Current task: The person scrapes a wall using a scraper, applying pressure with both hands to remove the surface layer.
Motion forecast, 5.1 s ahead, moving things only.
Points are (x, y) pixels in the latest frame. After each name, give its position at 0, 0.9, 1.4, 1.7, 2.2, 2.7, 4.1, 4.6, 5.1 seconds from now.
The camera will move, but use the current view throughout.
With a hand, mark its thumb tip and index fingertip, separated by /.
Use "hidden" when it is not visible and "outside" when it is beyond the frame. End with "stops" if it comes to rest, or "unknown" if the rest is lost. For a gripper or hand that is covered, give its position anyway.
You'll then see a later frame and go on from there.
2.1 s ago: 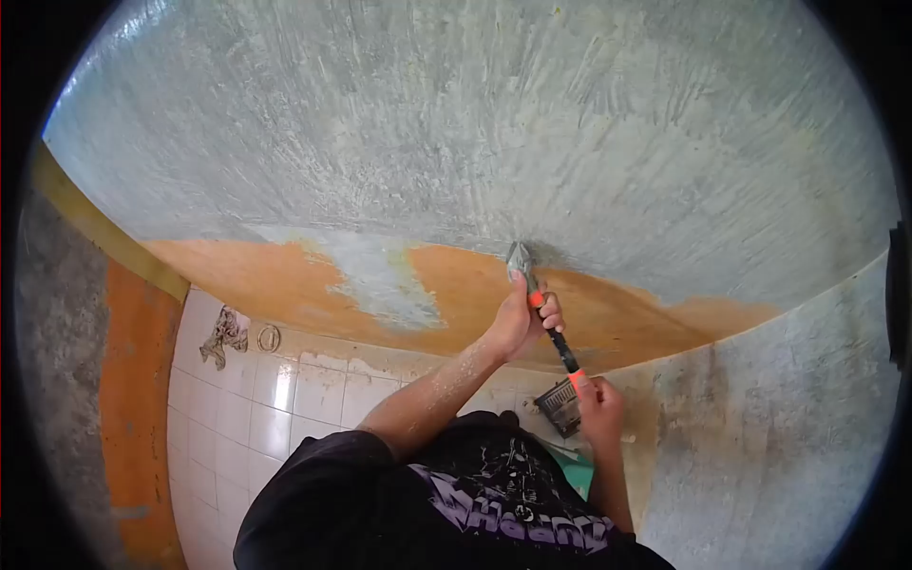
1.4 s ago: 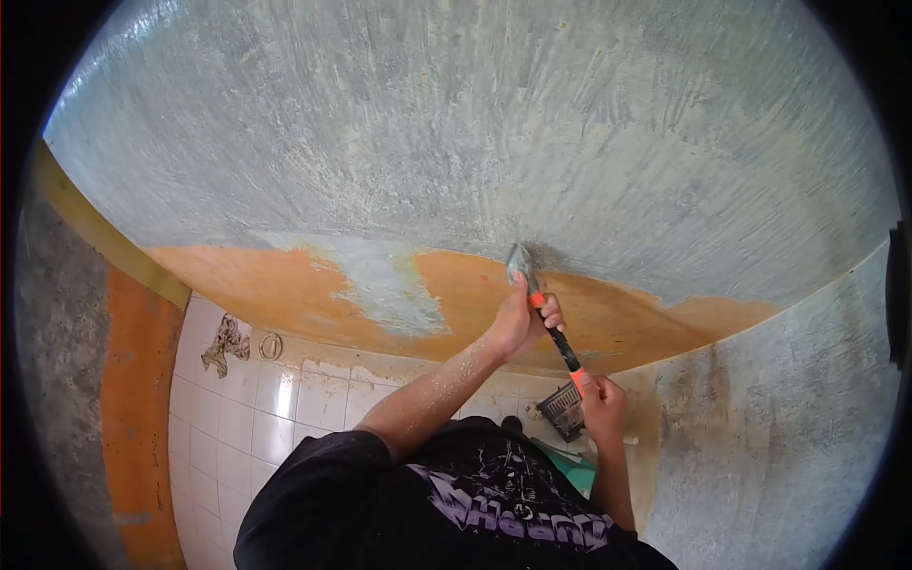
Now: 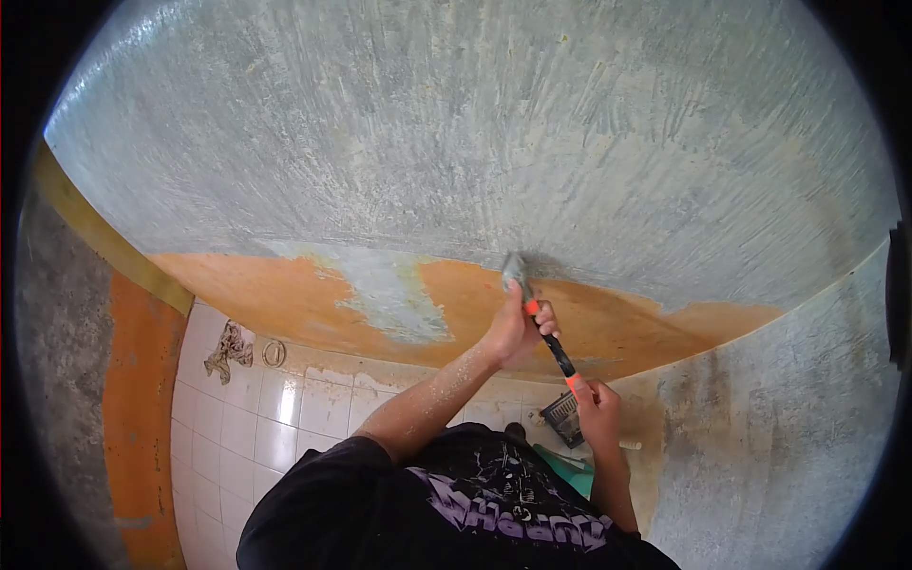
scraper with orange and black handle: (546, 332) (553, 336) (541, 332) (537, 334) (520, 333) (524, 331) (522, 345) (524, 340) (530, 339)
left hand: (507, 278)/(539, 300) (518, 278)/(549, 302) (506, 279)/(537, 302) (502, 278)/(531, 300) (485, 271)/(515, 295) (484, 274)/(514, 294) (488, 277)/(517, 299) (484, 280)/(513, 296) (483, 283)/(514, 298)
right hand: (578, 382)/(579, 395) (578, 386)/(578, 402) (570, 385)/(573, 399) (565, 384)/(567, 399) (552, 381)/(552, 397) (557, 376)/(557, 394) (545, 401)/(537, 400) (557, 388)/(548, 387) (560, 386)/(553, 384)

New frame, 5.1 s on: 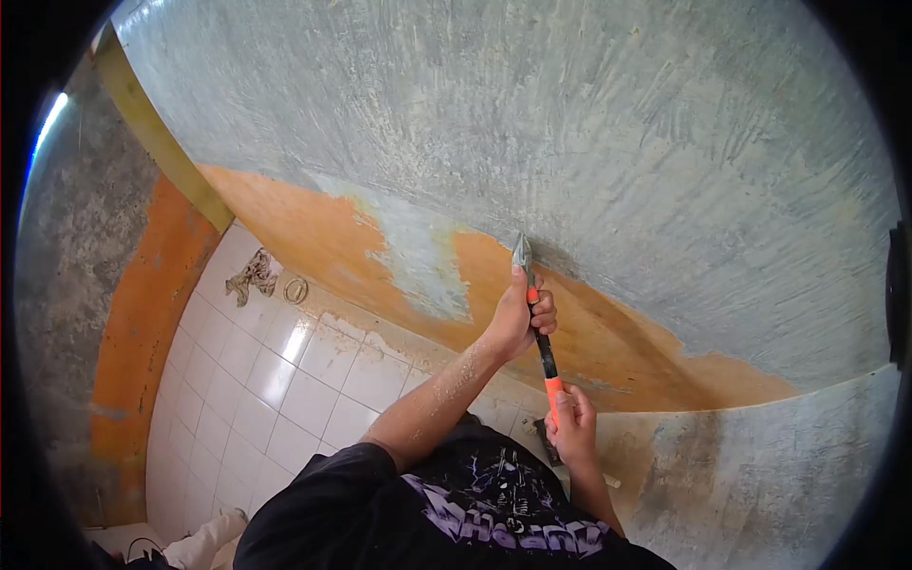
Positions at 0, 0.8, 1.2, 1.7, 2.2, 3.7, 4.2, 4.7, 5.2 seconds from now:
scraper with orange and black handle: (543, 335) (528, 326) (529, 325) (521, 322) (534, 324) (489, 305) (488, 306) (515, 319) (520, 323)
left hand: (512, 265)/(538, 289) (501, 256)/(526, 282) (500, 256)/(527, 281) (493, 249)/(521, 274) (508, 254)/(532, 281) (458, 232)/(485, 257) (456, 234)/(485, 258) (485, 246)/(509, 274) (490, 248)/(517, 276)
right hand: (559, 392)/(553, 389) (547, 386)/(539, 384) (551, 384)/(543, 381) (542, 381)/(533, 378) (551, 382)/(541, 379) (518, 364)/(510, 364) (510, 367)/(506, 364) (533, 379)/(529, 377) (536, 380)/(531, 379)

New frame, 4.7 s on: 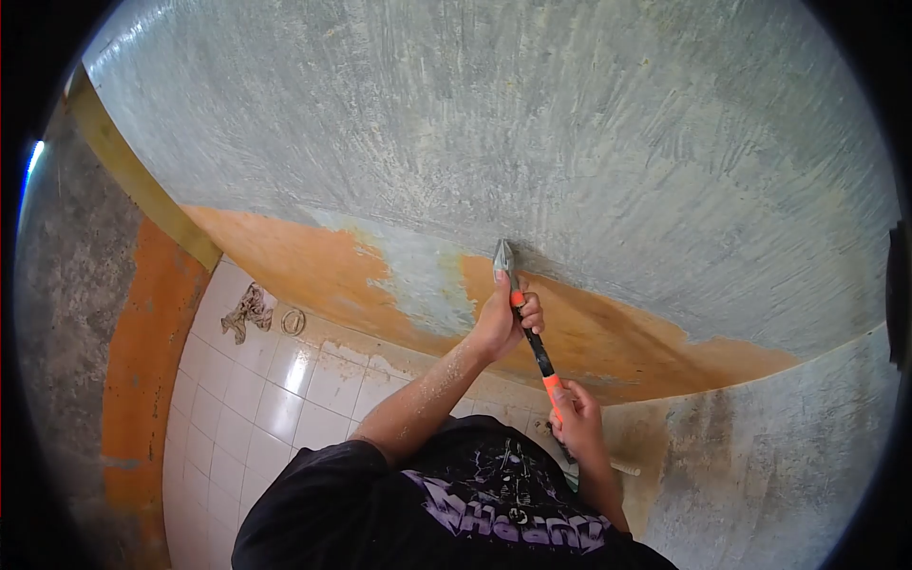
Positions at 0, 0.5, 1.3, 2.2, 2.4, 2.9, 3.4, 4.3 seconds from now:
scraper with orange and black handle: (533, 335) (538, 338) (523, 332) (495, 324) (481, 321) (478, 319) (480, 324) (499, 325)
left hand: (498, 268)/(523, 293) (502, 270)/(530, 294) (488, 266)/(515, 288) (457, 257)/(486, 279) (447, 254)/(476, 276) (444, 252)/(471, 274) (447, 256)/(474, 280) (463, 261)/(491, 279)
right hand: (557, 389)/(551, 387) (559, 389)/(553, 388) (549, 384)/(542, 382) (525, 378)/(520, 376) (512, 378)/(507, 375) (511, 375)/(507, 378) (502, 385)/(501, 381) (524, 382)/(524, 372)

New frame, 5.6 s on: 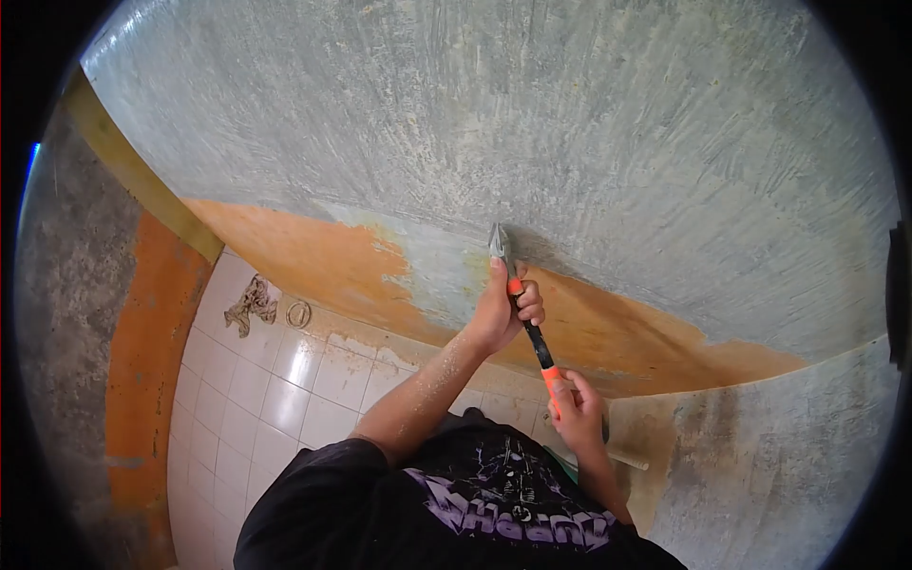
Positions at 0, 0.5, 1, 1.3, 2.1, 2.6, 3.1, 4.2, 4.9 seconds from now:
scraper with orange and black handle: (530, 325) (531, 323) (521, 323) (518, 324) (522, 323) (508, 317) (504, 319) (499, 315) (525, 326)
left hand: (495, 256)/(525, 278) (490, 255)/(523, 273) (486, 257)/(516, 277) (483, 255)/(512, 277) (487, 257)/(516, 278) (470, 250)/(501, 270) (468, 253)/(497, 274) (462, 252)/(493, 271) (491, 261)/(519, 285)
right hand: (556, 382)/(551, 375) (562, 379)/(558, 372) (542, 385)/(544, 374) (535, 385)/(535, 377) (541, 387)/(538, 379) (537, 377)/(535, 371) (530, 380)/(526, 376) (531, 373)/(528, 370) (547, 385)/(548, 382)

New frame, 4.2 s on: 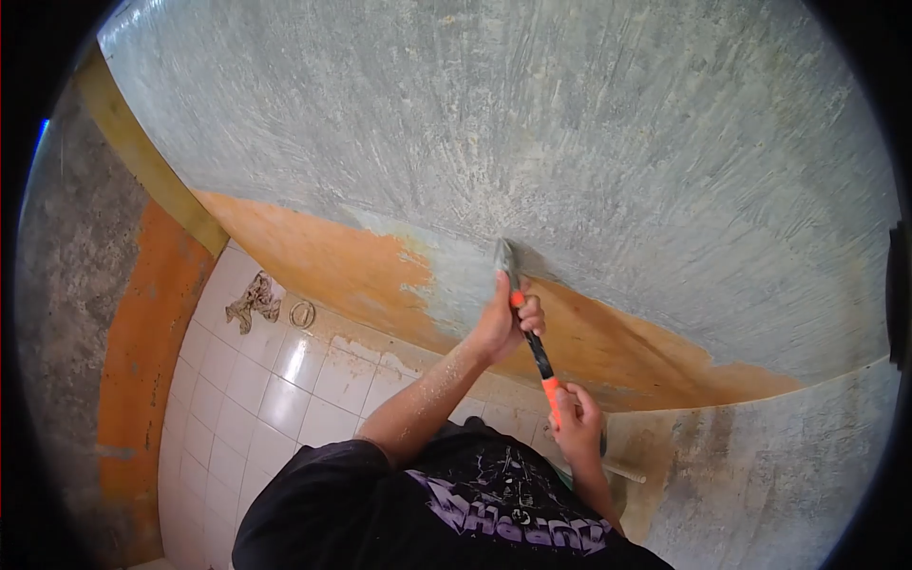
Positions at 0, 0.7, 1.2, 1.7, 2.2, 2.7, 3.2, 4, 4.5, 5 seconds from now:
scraper with orange and black handle: (532, 335) (554, 346) (581, 357) (575, 351) (538, 336) (520, 329) (517, 326) (521, 330) (503, 328) (501, 326)
left hand: (499, 271)/(529, 292) (526, 282)/(551, 306) (558, 293)/(579, 317) (548, 289)/(572, 312) (503, 272)/(531, 294) (485, 266)/(516, 285) (482, 262)/(513, 285) (488, 262)/(519, 284) (470, 259)/(502, 283) (472, 257)/(500, 282)
right hand: (559, 391)/(554, 388) (572, 403)/(570, 399) (592, 411)/(589, 405) (592, 404)/(588, 398) (558, 390)/(556, 384) (542, 386)/(537, 378) (541, 386)/(536, 379) (541, 393)/(538, 386) (524, 386)/(522, 380) (523, 387)/(521, 379)

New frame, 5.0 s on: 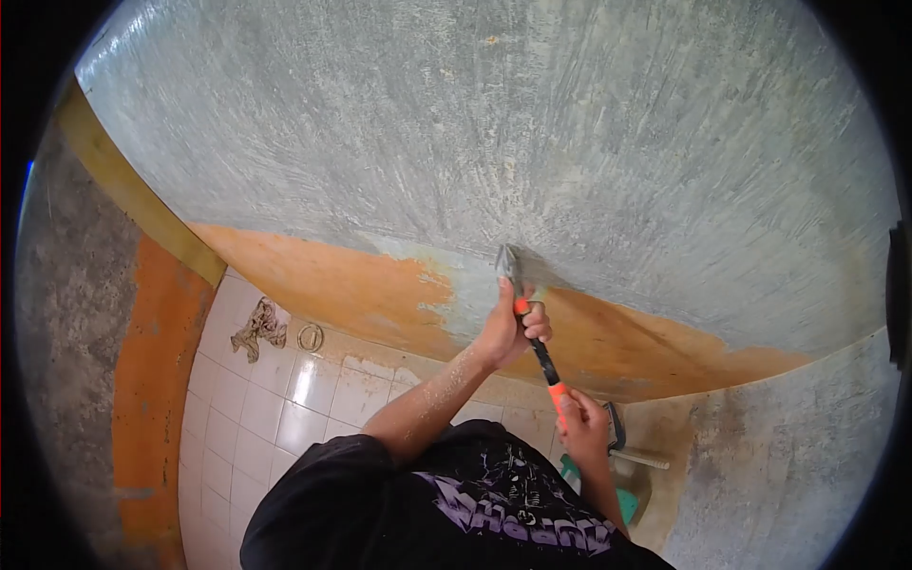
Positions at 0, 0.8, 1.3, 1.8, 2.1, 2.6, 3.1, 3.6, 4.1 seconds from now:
scraper with orange and black handle: (537, 342) (554, 348) (540, 338) (544, 346) (546, 345) (535, 343) (525, 336) (487, 320) (527, 346)
left hand: (503, 277)/(533, 300) (517, 280)/(547, 302) (498, 276)/(531, 294) (508, 281)/(539, 302) (508, 279)/(539, 300) (495, 277)/(527, 296) (483, 274)/(518, 293) (439, 263)/(474, 276) (493, 279)/(518, 302)
right hand: (564, 398)/(558, 389) (577, 399)/(569, 394) (567, 390)/(562, 384) (569, 395)/(564, 389) (572, 392)/(565, 387) (561, 391)/(553, 386) (553, 386)/(546, 383) (523, 367)/(519, 362) (552, 397)/(542, 390)

